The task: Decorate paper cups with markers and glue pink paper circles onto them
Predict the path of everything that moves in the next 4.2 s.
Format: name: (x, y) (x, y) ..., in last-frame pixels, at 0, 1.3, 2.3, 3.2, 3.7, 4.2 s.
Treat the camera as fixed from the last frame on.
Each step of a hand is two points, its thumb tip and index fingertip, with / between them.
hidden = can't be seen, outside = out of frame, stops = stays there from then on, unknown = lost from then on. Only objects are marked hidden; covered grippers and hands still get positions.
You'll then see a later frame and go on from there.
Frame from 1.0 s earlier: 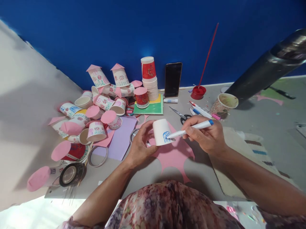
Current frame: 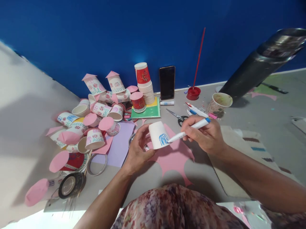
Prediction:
white paper cup with blue drawing: (159, 135) (160, 137) (155, 132) (148, 133) stops
white marker with blue end: (189, 130) (188, 128) (188, 117) (183, 128) (181, 136) (180, 136)
left hand: (161, 148)/(152, 126) (160, 148)/(153, 126) (156, 146)/(147, 125) (146, 148)/(143, 122) (149, 147)/(144, 122) (150, 146)/(145, 123)
right hand: (182, 127)/(183, 135) (183, 125)/(181, 131) (187, 114)/(180, 117) (182, 126)/(173, 128) (174, 136)/(172, 135) (173, 136)/(171, 136)

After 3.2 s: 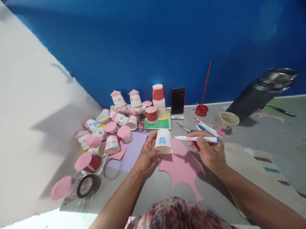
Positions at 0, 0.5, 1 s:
white marker with blue end: (197, 139) (195, 145) (195, 145)
right hand: (196, 136)/(188, 138) (189, 145)/(187, 144) (188, 145)/(186, 145)

